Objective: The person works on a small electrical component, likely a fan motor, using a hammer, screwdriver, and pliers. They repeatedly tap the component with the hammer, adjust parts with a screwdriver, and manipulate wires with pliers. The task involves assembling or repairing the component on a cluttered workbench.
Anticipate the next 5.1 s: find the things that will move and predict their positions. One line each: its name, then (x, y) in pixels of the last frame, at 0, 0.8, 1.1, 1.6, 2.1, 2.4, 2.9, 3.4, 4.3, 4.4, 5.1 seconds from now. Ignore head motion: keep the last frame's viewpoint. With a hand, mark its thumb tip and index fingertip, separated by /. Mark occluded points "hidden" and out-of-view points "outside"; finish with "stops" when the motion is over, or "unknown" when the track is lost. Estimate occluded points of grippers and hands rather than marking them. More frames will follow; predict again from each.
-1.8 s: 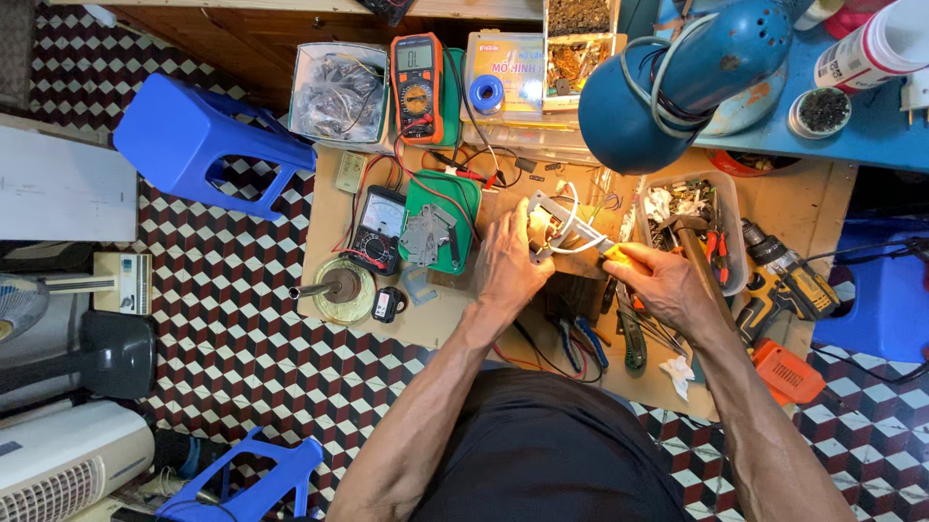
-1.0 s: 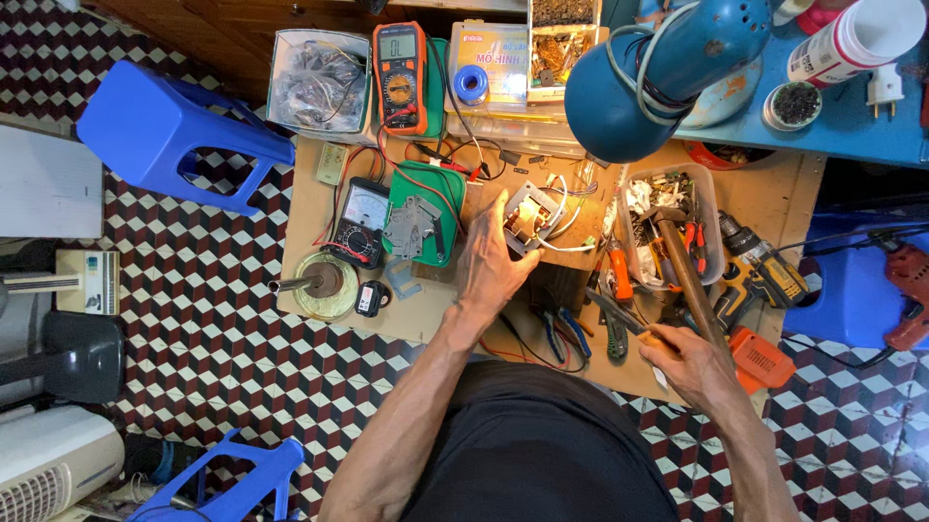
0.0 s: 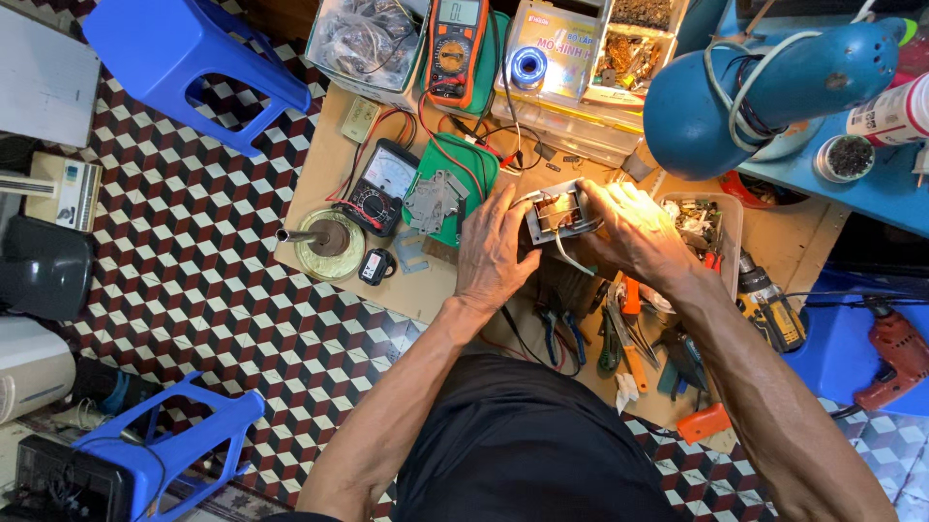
small transformer with white wires: (560, 212) (556, 217) (556, 217) (558, 216) (563, 236) (563, 236) (555, 240) (536, 236) (514, 228) (515, 227) (526, 234)
knife with orange handle: (629, 352) (629, 352) (629, 352) (629, 352) (629, 352) (643, 410) (604, 416) (514, 346) (523, 304) (525, 306) (569, 288)
left hand: (533, 254)/(523, 200) (533, 252)/(518, 198) (533, 249)/(517, 199) (535, 254)/(523, 212) (544, 286)/(514, 241) (500, 246)/(533, 187) (560, 268)/(555, 182) (503, 258)/(555, 202) (500, 270)/(523, 185) (498, 268)/(521, 182) (507, 265)/(521, 194)
right hand: (586, 238)/(582, 180) (578, 236)/(587, 199) (583, 247)/(588, 179) (668, 343)/(665, 344) (612, 373)/(623, 367) (633, 409)/(642, 400) (595, 431)/(603, 409) (512, 360)/(530, 327) (519, 325)/(529, 293) (522, 323)/(528, 290) (568, 308)/(566, 271)

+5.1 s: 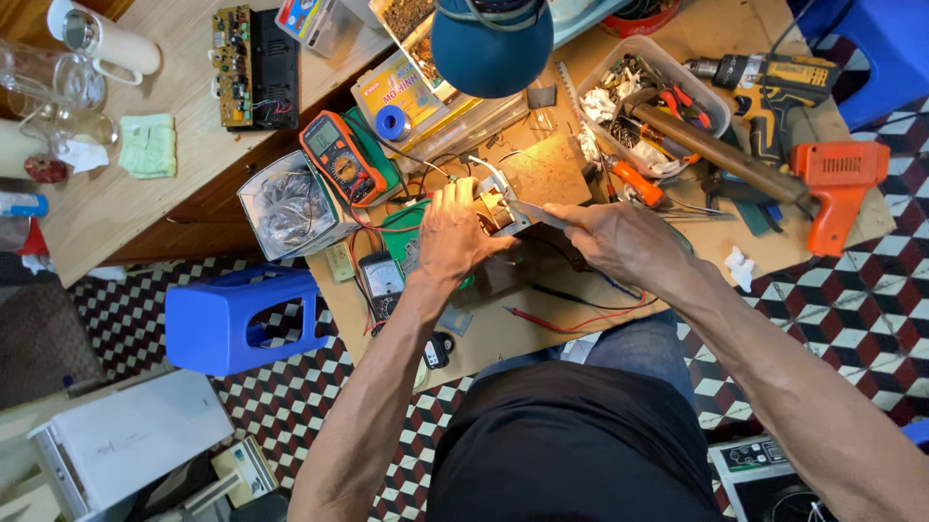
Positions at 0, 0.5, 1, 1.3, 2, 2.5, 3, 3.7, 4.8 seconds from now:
small transformer with white wires: (496, 209) (509, 199) stops
knife with orange handle: (549, 219) (559, 204) (541, 193) (540, 191) (532, 189) (532, 182) (530, 195) (532, 200) (531, 190)
left hand: (512, 243)/(473, 184) (515, 240)/(488, 173) stops
right hand: (574, 234)/(549, 208) (578, 215)/(553, 199) (550, 198)/(539, 197) (546, 197)/(533, 192) (542, 194)/(544, 201) (541, 192)/(539, 200) (539, 201)/(538, 215) (536, 204)/(552, 213) (543, 196)/(540, 201)

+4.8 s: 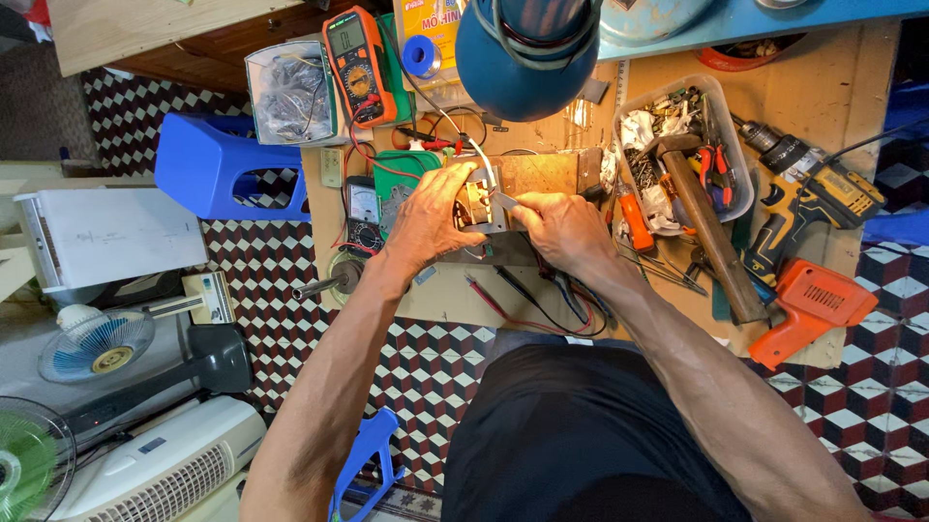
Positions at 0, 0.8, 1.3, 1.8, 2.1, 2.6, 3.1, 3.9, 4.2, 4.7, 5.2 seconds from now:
small transformer with white wires: (480, 202) (484, 199) (482, 199) (485, 199) (492, 204) (508, 203) (513, 185) (576, 185) (529, 193) (504, 199) (505, 193)
knife with orange handle: (507, 203) (507, 217) (504, 205) (505, 207) (509, 214) (522, 230) (507, 194) (556, 204) (513, 201) (491, 200) (586, 193)
left hand: (480, 241)/(472, 162) (485, 240)/(469, 163) (491, 237)/(467, 164) (490, 236)/(462, 157) (447, 242)/(426, 223) (455, 223)/(458, 215) (475, 208)/(493, 192) (517, 177)/(548, 167) (473, 180)/(504, 168) (447, 229)/(474, 239) (468, 218)/(454, 190)
right hand: (517, 212)/(517, 211) (514, 223)/(522, 235) (511, 216)/(503, 222) (512, 213)/(514, 226) (512, 220)/(515, 218) (499, 224)/(508, 227) (487, 211)/(502, 205) (549, 228)/(562, 215) (508, 214)/(520, 200) (490, 214)/(488, 185) (551, 207)/(563, 196)

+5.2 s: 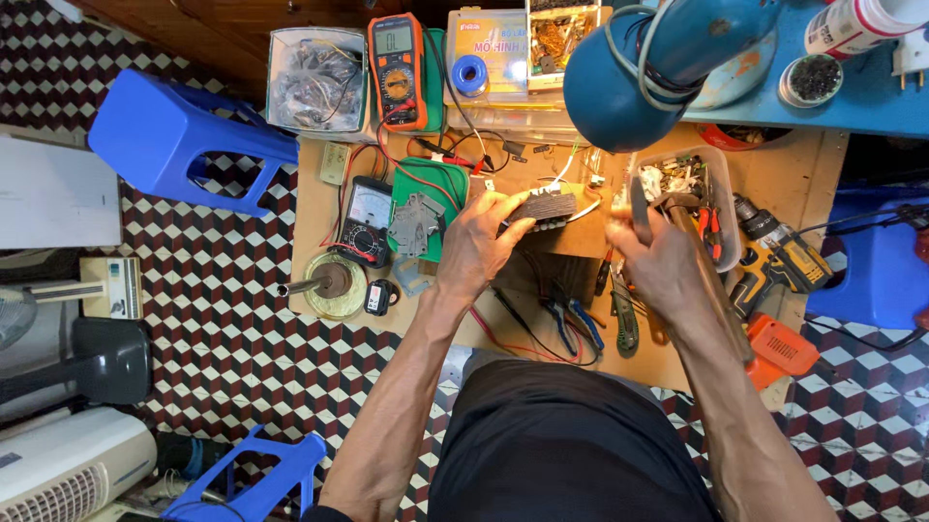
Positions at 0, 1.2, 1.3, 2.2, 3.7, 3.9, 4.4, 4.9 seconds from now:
knife with orange handle: (642, 220) (554, 270) (545, 265) (564, 247) (551, 247) (564, 247) (556, 242) (557, 243)
claw hammer with wooden handle: (708, 276) (708, 276) (708, 276) (701, 251) (632, 254) stops
left hand: (531, 225)/(521, 196) (553, 308)/(540, 273) (548, 299)/(534, 259) (566, 291)/(545, 235) (550, 265)/(533, 233) (568, 267)/(551, 240) (565, 260)/(543, 235) (559, 258)/(543, 236)
right hand: (610, 228)/(613, 221) (551, 286)/(543, 263) (561, 287)/(552, 265) (703, 266)/(717, 237) (628, 270)/(633, 253) (623, 273)/(630, 254) (636, 273)/(640, 252) (633, 278)/(635, 249)

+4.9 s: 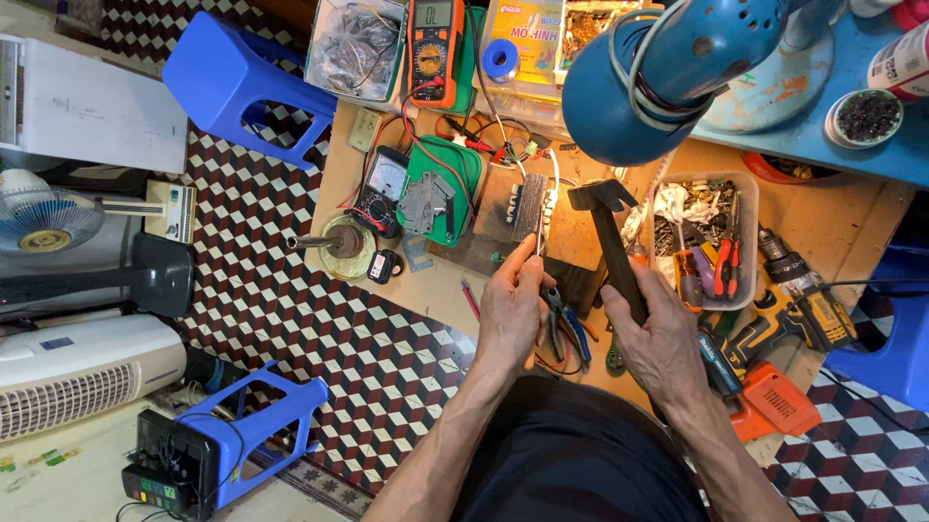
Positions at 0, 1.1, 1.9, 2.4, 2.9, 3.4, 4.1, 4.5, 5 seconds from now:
small transformer with white wires: (530, 206) (530, 206) (530, 206) (530, 206) (530, 206) (530, 206) (526, 211) (532, 221) (539, 223)
knife with orange handle: (540, 244) (529, 244) (533, 243) (526, 247) (514, 290) (513, 293) (512, 244) (530, 253) (555, 267)
claw hammer with wooden handle: (620, 267) (581, 247) (596, 241) (582, 248) (657, 293) (690, 284) (694, 309) stops
left hand: (536, 259)/(531, 235) (524, 254)/(528, 235) (527, 254)/(527, 234) (521, 256)/(529, 237) (518, 252)/(527, 236) (519, 254)/(523, 247) (508, 247)/(499, 162) (507, 254)/(517, 176) (509, 256)/(516, 171)
right hand: (608, 293)/(620, 264) (587, 271)/(591, 255) (596, 269)/(602, 231) (582, 270)/(598, 266) (654, 322)/(666, 282) (682, 294)/(700, 277) (502, 299)/(522, 272) (511, 236)/(519, 246) (494, 233)/(510, 223)

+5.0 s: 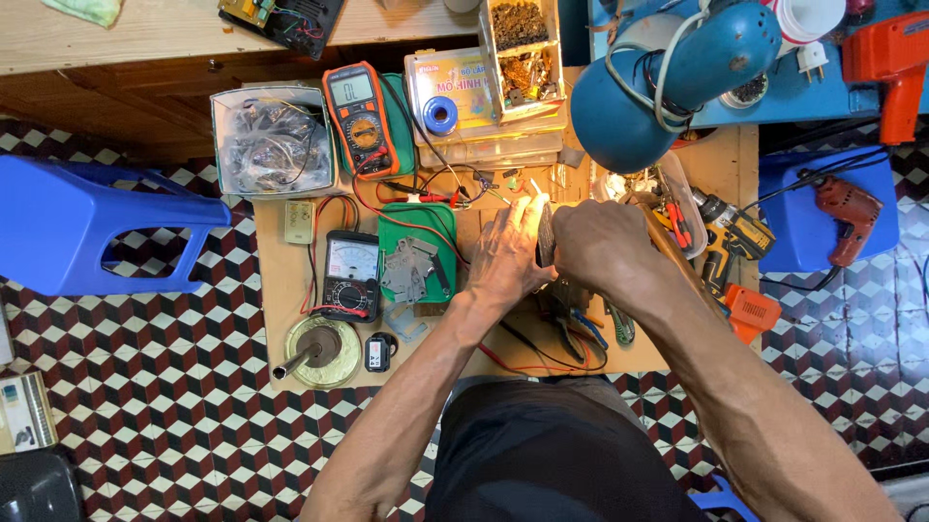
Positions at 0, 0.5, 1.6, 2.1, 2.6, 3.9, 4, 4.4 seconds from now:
small transformer with white wires: (544, 235) (542, 237) (557, 247) (577, 229) (564, 229) (565, 227) (561, 228) (576, 231)
knife with orange handle: (661, 258) (707, 259) (608, 225) (623, 214) (605, 216) (652, 219) (661, 221) (652, 251)
E-shaped metal lamination plate: hidden hidden hidden hidden hidden (615, 227) (630, 231) (621, 265)
left hand: (555, 271)/(539, 196) (542, 270)/(526, 203) (545, 281)/(532, 216) (567, 265)/(545, 199) (546, 260)/(544, 195) (542, 262)/(540, 192) (540, 260)/(538, 188) (585, 278)/(583, 258)
right hand: (566, 254)/(569, 240) (728, 280)/(719, 269) (587, 246)/(577, 245) (604, 230)/(596, 231) (592, 231)/(584, 192) (632, 262)/(644, 191) (647, 264)/(659, 204) (636, 301)/(650, 231)

